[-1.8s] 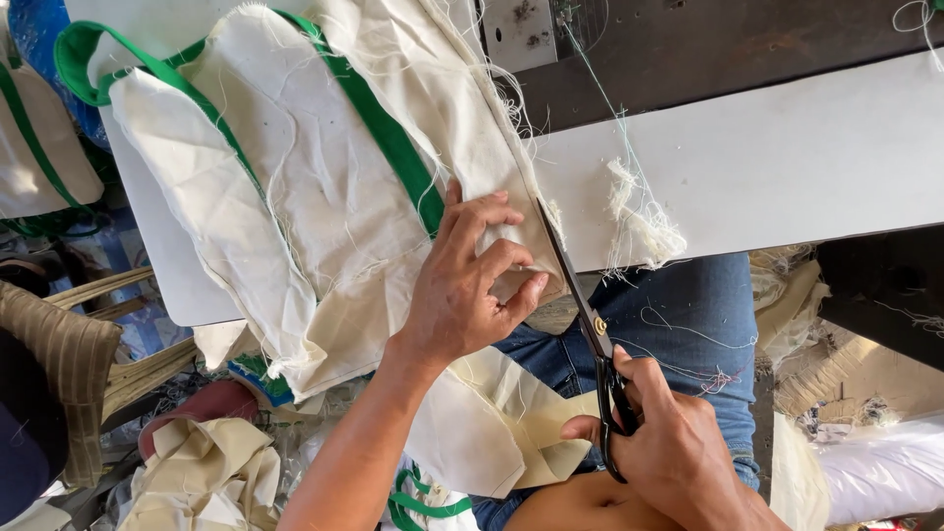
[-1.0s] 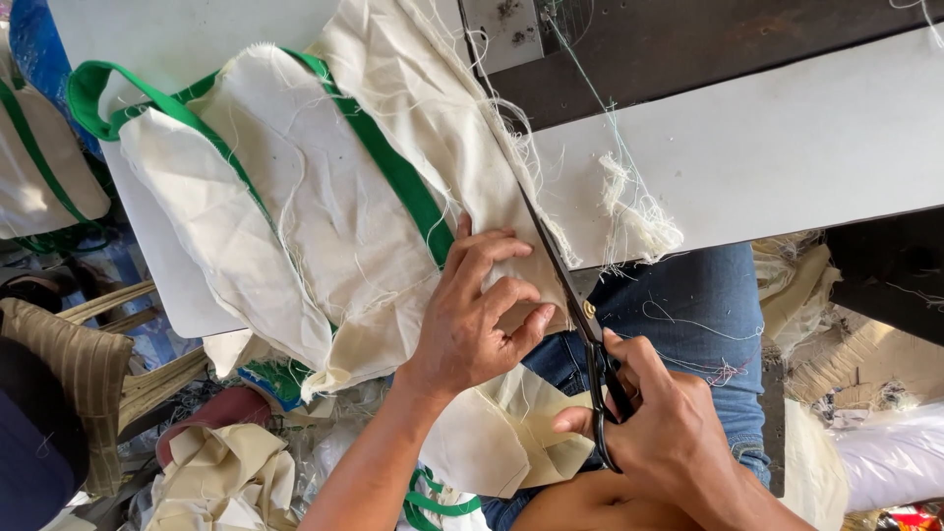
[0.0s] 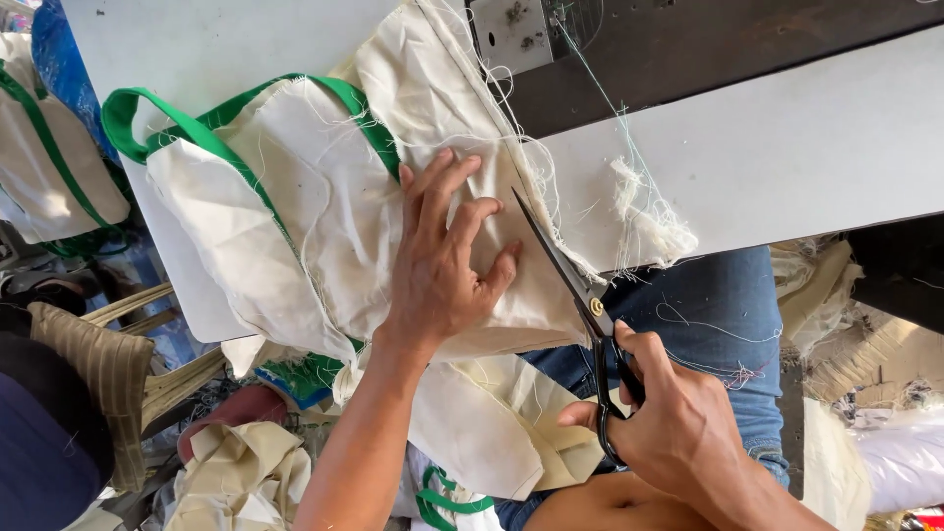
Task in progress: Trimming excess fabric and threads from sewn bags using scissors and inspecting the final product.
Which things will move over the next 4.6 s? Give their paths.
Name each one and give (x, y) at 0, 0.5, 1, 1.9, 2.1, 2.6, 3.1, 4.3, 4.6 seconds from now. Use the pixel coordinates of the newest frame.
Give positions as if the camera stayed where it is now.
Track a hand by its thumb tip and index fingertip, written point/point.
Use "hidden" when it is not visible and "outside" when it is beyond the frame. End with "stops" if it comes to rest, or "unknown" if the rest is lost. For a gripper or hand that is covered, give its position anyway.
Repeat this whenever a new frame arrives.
black tailor scissors: (597, 313) (602, 308) (600, 304) (603, 299) (598, 286) (606, 286) (596, 277) (632, 373) (602, 327)
sewn white tote bag with green handles: (358, 214) (362, 226) (363, 229) (376, 249) (382, 256) (377, 268) (387, 277) (394, 294) (391, 301)
left hand: (517, 241)/(499, 211) (520, 259)/(504, 229) (527, 266)/(512, 221) (543, 305)/(533, 262) (553, 324)/(539, 281) (509, 185)/(501, 136) (524, 214)/(510, 147) (534, 240)/(516, 180) (532, 237)/(507, 178)
right hand: (567, 411)/(626, 330) (572, 408)/(628, 333) (577, 393)/(623, 339) (569, 395)/(622, 328) (563, 389)/(621, 313) (596, 375)/(625, 316) (568, 371)/(624, 304) (609, 477)/(651, 395) (566, 435)/(629, 342)

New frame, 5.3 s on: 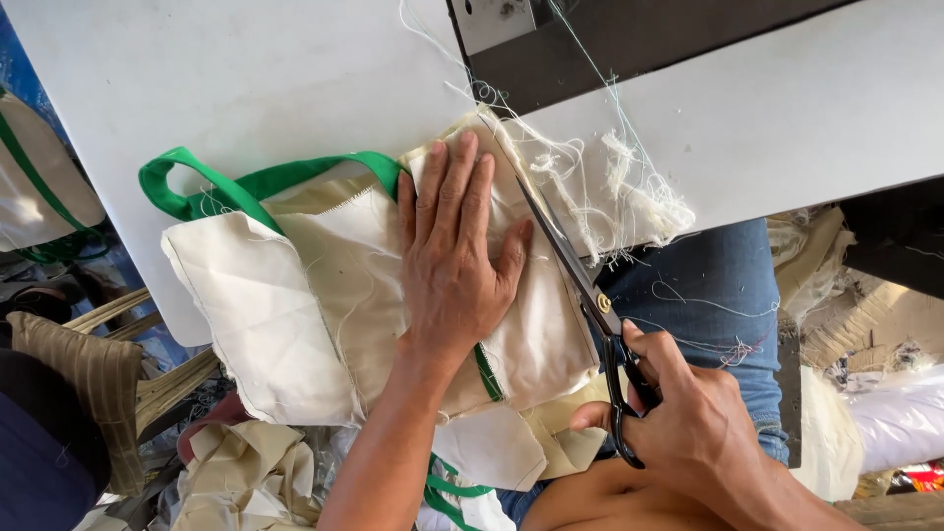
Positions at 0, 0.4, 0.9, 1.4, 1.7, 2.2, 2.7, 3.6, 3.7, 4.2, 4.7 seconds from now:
black tailor scissors: (605, 310) (608, 307) (600, 292) (595, 284) (591, 269) (587, 249) (644, 354) (754, 212) (760, 204) outside (873, 106)
sewn white tote bag with green handles: (376, 288) (378, 293) (380, 299) (381, 309) (386, 312) (383, 317) (253, 193) (135, 206) (135, 206) (226, 202) (259, 253)
left hand: (525, 220)/(488, 155) (529, 223)/(490, 159) (532, 229)/(492, 164) (538, 239)/(498, 174) (541, 249)/(506, 184) (542, 256)/(509, 191) (343, 51)/outside (577, 401)/(575, 356) (508, 334)/(491, 359) (353, 168)/(292, 130) (354, 163)/(257, 139)
right hand: (579, 412)/(634, 338) (581, 411)/(633, 333) (571, 399)/(631, 318) (570, 389)/(626, 312) (561, 378)/(622, 292) (561, 364)/(617, 273) (683, 409)/(661, 401) unknown

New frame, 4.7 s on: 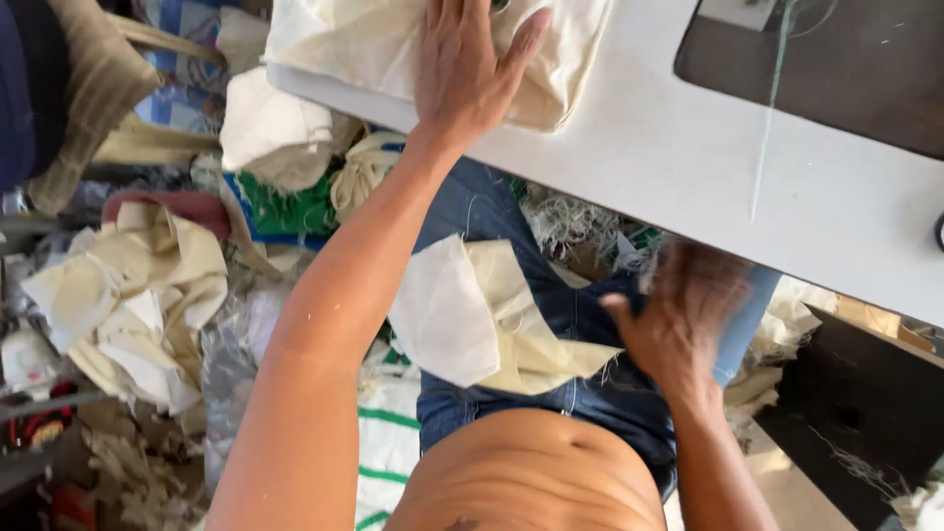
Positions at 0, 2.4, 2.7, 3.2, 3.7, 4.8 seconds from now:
sewn white tote bag with green handles: (428, 37) outside stops
left hand: (542, 31)/outside (572, 301)/(557, 269) (544, 243)/(524, 226) (566, 254)/(548, 242) (550, 239)/(530, 226) (537, 215)/(518, 202)

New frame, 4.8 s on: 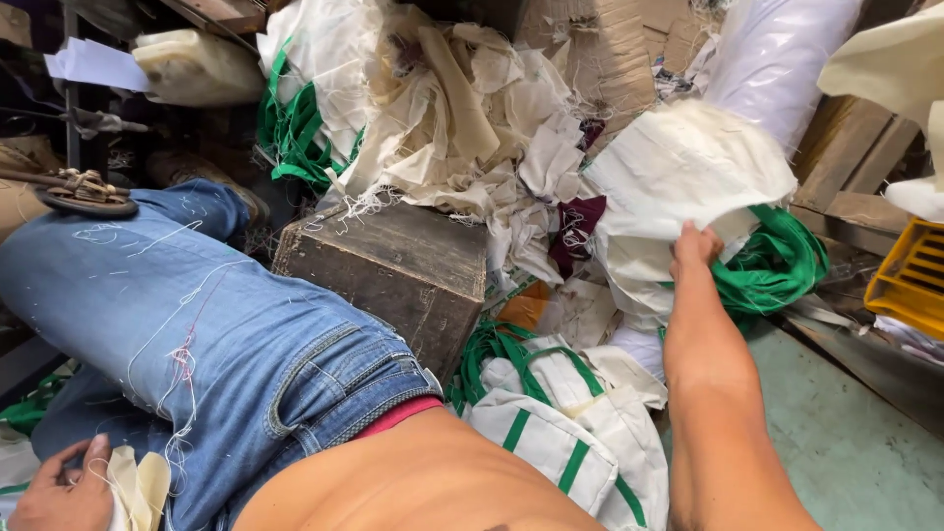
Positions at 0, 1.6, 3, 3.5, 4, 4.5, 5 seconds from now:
white bag panel with green strap: (690, 177) outside hidden hidden outside outside outside
cream lining fabric piece: (136, 490) (136, 490) (148, 511) outside outside outside outside
left hand: (103, 436)/(89, 454) outside outside outside outside outside outside
right hand: (691, 223)/(699, 243) outside unknown

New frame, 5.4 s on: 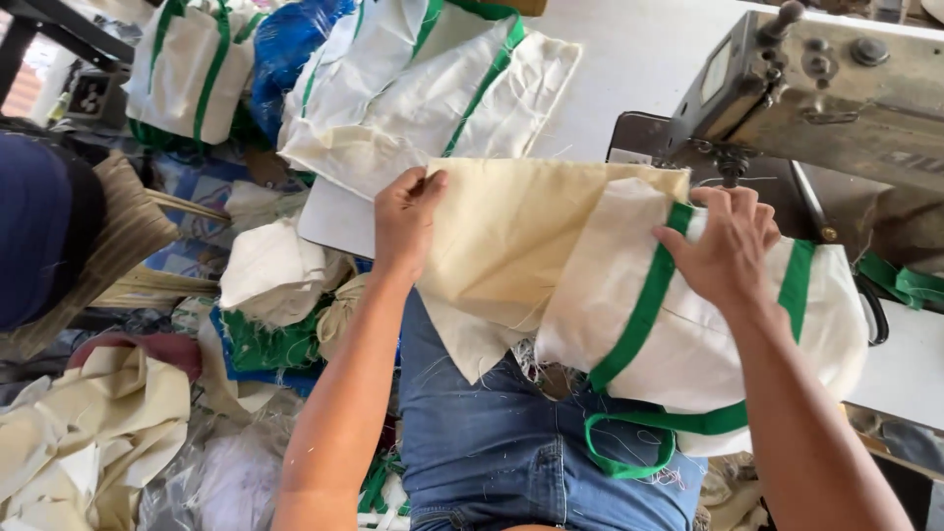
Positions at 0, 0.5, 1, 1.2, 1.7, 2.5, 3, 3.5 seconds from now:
white bag panel with green strap: (701, 317) (680, 352) (691, 372) (667, 399) (594, 327) (591, 312) (405, 418) (491, 312)
cream lining fabric piece: (509, 243) (538, 244) (553, 243) (568, 254) (667, 238) (639, 233) (443, 334) (453, 444)
left hand: (442, 175)/(427, 195) (449, 172)/(445, 197) (453, 176)/(449, 200) (469, 183)/(464, 208) (510, 231)/(524, 240) (458, 234)/(467, 224) (126, 394)/(84, 319) (27, 126)/(128, 106)
right hand: (660, 232)/(690, 206) (716, 288)/(727, 255) (745, 293)/(739, 292) (684, 352)/(668, 341) (544, 244)/(547, 242) (645, 324)/(655, 289) (580, 399)/(559, 380) (705, 333)/(707, 317)

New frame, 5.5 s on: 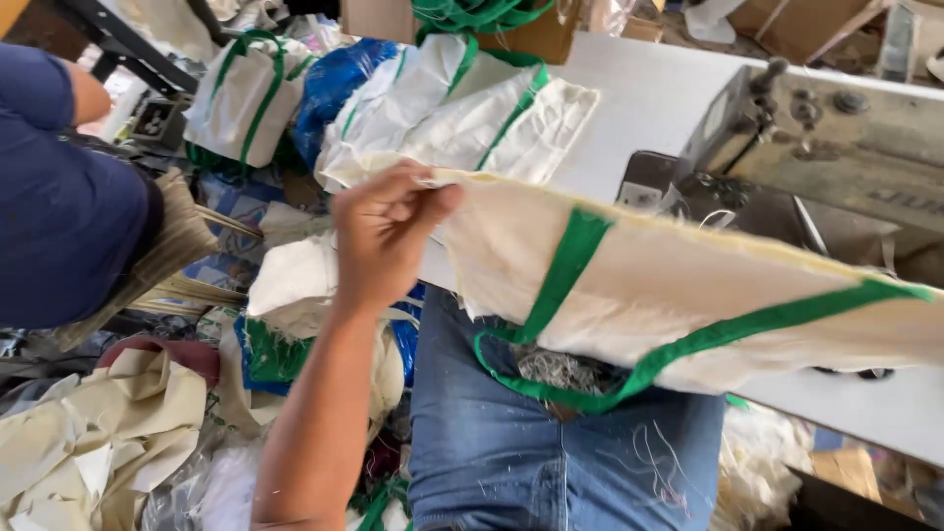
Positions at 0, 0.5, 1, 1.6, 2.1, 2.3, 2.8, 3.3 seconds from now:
white bag panel with green strap: (664, 302) (657, 324) (652, 340) (628, 327) (631, 309) (643, 315) (595, 301) (620, 339)
cream lining fabric piece: (649, 218) hidden hidden (491, 343) (548, 321) (573, 312) (642, 285) (668, 297)

